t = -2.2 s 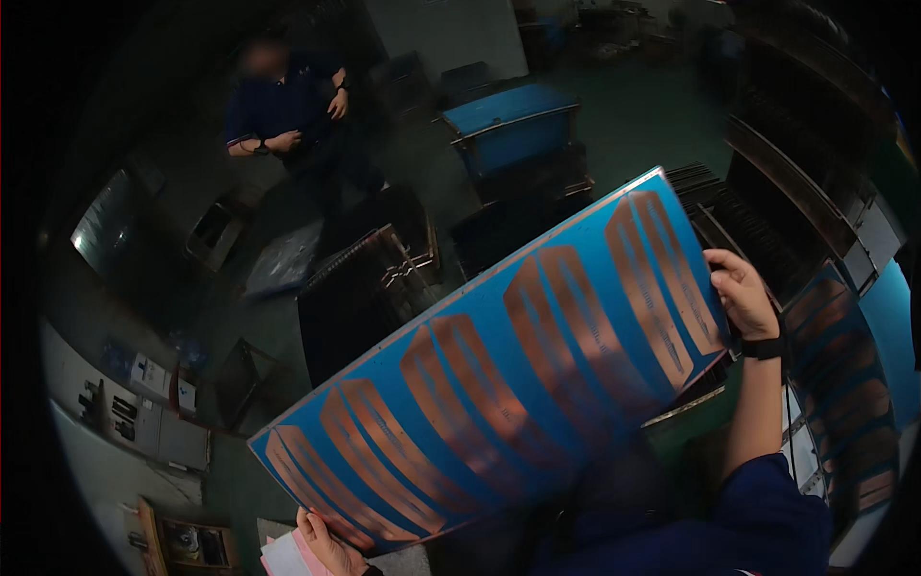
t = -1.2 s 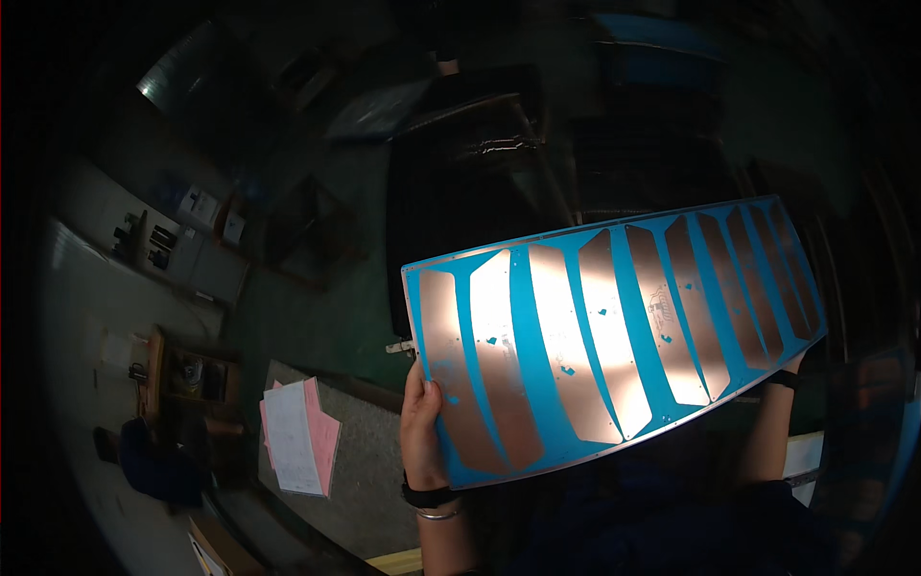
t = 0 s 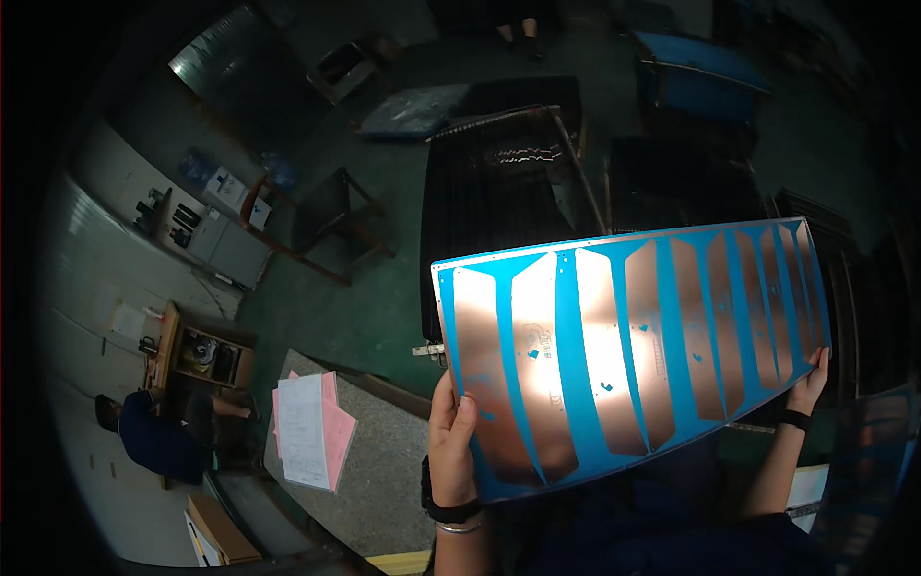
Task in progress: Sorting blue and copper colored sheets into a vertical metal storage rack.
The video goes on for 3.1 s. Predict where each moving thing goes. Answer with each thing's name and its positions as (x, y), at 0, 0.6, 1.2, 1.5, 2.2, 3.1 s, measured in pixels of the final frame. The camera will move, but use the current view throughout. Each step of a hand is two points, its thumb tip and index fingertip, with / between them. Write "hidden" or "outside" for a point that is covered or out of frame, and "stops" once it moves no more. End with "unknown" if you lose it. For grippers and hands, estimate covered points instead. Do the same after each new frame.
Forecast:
blue and copper patterned sheet: (638, 353) (639, 353) (658, 320) (665, 313) (661, 355) (706, 191)
left hand: (469, 400)/(467, 360) (441, 392)/(456, 359) (417, 395)/(422, 374) (403, 397)/(404, 383) (359, 395)/(357, 386) (546, 354)/(553, 334)
right hand: (825, 350)/(820, 347) (824, 341)/(817, 328) (819, 344)/(817, 325) (813, 346)/(811, 314) (837, 302)/(835, 296) (754, 320)/(755, 272)

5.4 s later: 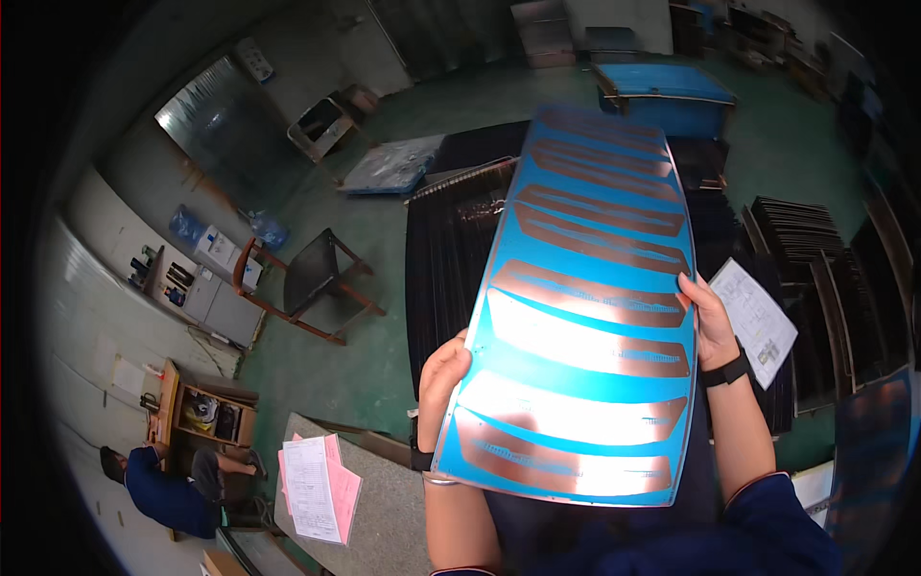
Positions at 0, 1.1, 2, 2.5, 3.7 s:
blue and copper patterned sheet: (587, 295) (653, 364) (623, 400) (557, 372) (516, 373)
left hand: (452, 353)/(477, 364) (416, 436)/(422, 427) (380, 451)/(364, 421) (388, 427)/(408, 390) (447, 431)/(451, 404)
right hand: (680, 275)/(662, 259) (809, 365)/(807, 337) (825, 320)/(813, 306) (745, 348)/(735, 349) (693, 397)/(666, 400)

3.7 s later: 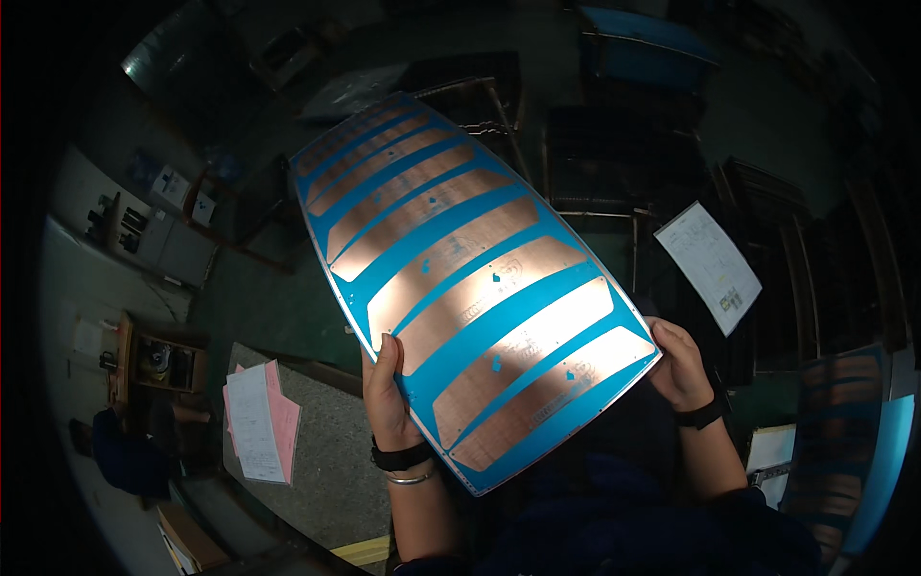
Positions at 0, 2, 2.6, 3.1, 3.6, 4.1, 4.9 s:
blue and copper patterned sheet: (460, 274) (614, 219) (563, 78) (512, 127) (503, 151) hidden hidden
left hand: (381, 337)/(388, 309) (386, 354)/(395, 333) (455, 237)/(460, 229) (493, 215)/(495, 201) (490, 222)/(487, 215) (486, 185)/(482, 183) (384, 313)/(391, 308)
right hand: (659, 320)/(628, 321) (742, 282)/(729, 247) (613, 150)/(611, 110) (546, 140)/(532, 106) (517, 147)/(507, 120) (567, 209)/(558, 178) (694, 208)/(678, 188)

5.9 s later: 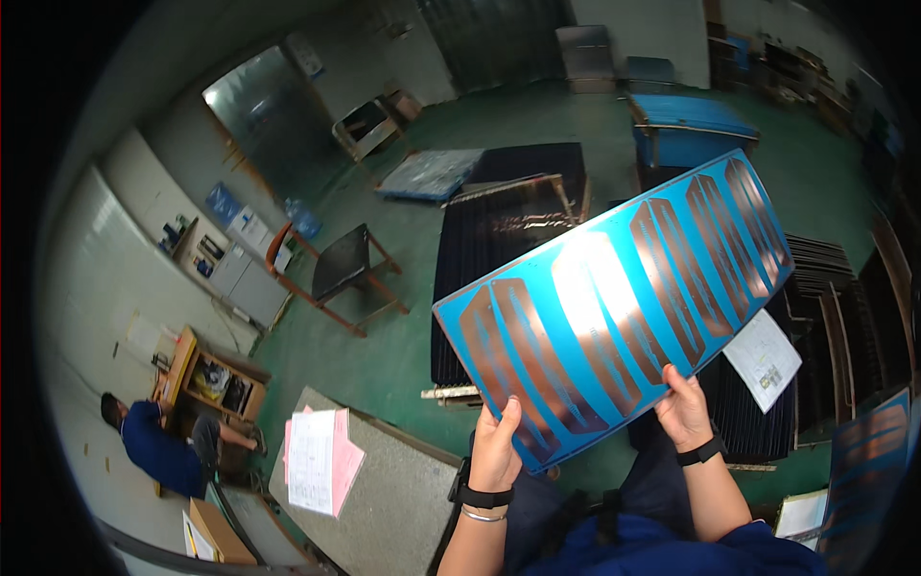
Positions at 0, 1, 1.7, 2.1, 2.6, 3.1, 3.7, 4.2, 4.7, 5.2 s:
blue and copper patterned sheet: (619, 310) (613, 382) (628, 377) (611, 373) (636, 422) (630, 413) (630, 397) (639, 390) (620, 365) (655, 351)
left hand: (514, 402)/(516, 376) (465, 434)/(467, 421) (427, 438)/(440, 430) (375, 440)/(385, 431) (453, 440)/(437, 409) (465, 433)/(471, 411) (460, 436)/(467, 413) (463, 443)/(467, 417) (423, 450)/(420, 429) (423, 458)/(412, 445)
right hand: (683, 364)/(677, 352) (814, 363)/(809, 354) (815, 362)/(807, 342) (819, 349)/(813, 335) (838, 359)/(829, 342) (830, 368)/(818, 352) (841, 369)/(824, 353) (845, 365)/(828, 344) (805, 348)/(798, 332) (791, 359)/(784, 331)

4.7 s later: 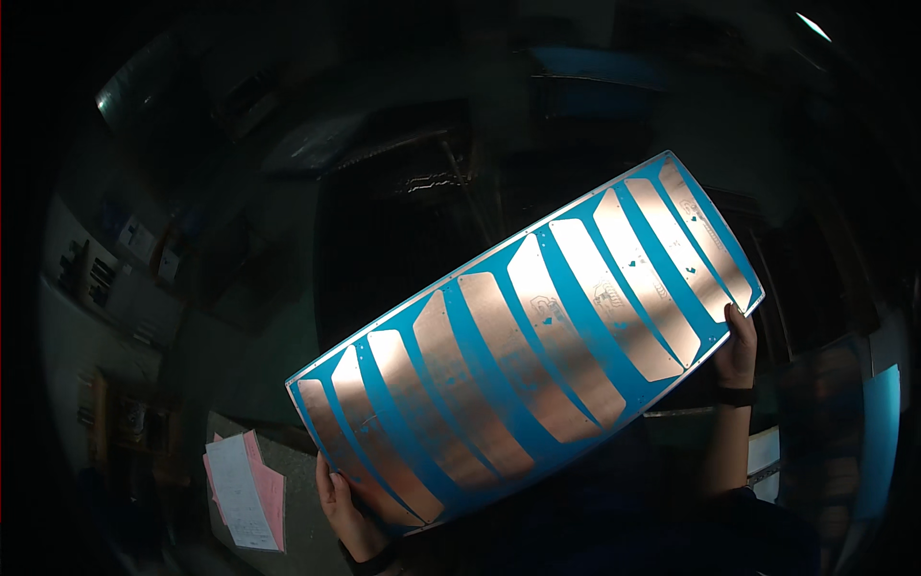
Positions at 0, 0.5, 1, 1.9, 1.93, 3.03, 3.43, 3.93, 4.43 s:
blue and copper patterned sheet: (530, 346) (569, 326) (560, 324) (560, 327) (560, 326) (553, 320) (544, 324) (543, 320) (552, 304)
left hand: (334, 473)/(325, 447) (336, 483)/(323, 467) (331, 483)/(314, 468) (334, 485)/(316, 467) (332, 485)/(318, 469) (329, 479)/(342, 482) (324, 483)/(337, 483) (340, 450)/(323, 418) (356, 418)/(343, 387)
right hand: (735, 306)/(724, 288) (723, 319)/(710, 289) (721, 325)/(712, 295) (725, 324)/(718, 293) (725, 324)/(717, 294) (719, 327)/(712, 294) (718, 324)/(711, 292) (727, 292)/(720, 270) (728, 272)/(716, 256)

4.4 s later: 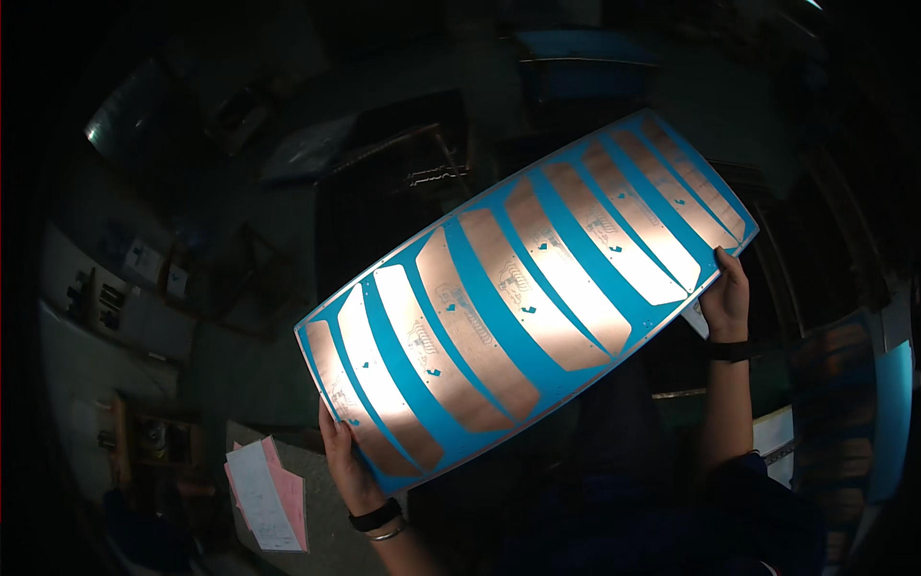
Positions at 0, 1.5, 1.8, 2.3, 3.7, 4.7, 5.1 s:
blue and copper patterned sheet: (525, 295) (454, 191) (446, 196) (436, 201) hidden hidden hidden
blue and copper patterned sheet: hidden hidden hidden hidden (489, 253) (561, 306) (559, 342)
left hand: (340, 422)/(328, 391) (408, 312)/(418, 307) (456, 278)/(442, 258) (459, 283)/(439, 265) (316, 354)/(354, 353) (327, 436)/(333, 427) (286, 455)/(282, 436)
right hand: (721, 248)/(708, 232) (495, 193)/(478, 156) (465, 182)/(444, 140) (452, 187)/(427, 156) (599, 236)/(577, 216) (776, 283)/(756, 256) (773, 264)/(767, 246)

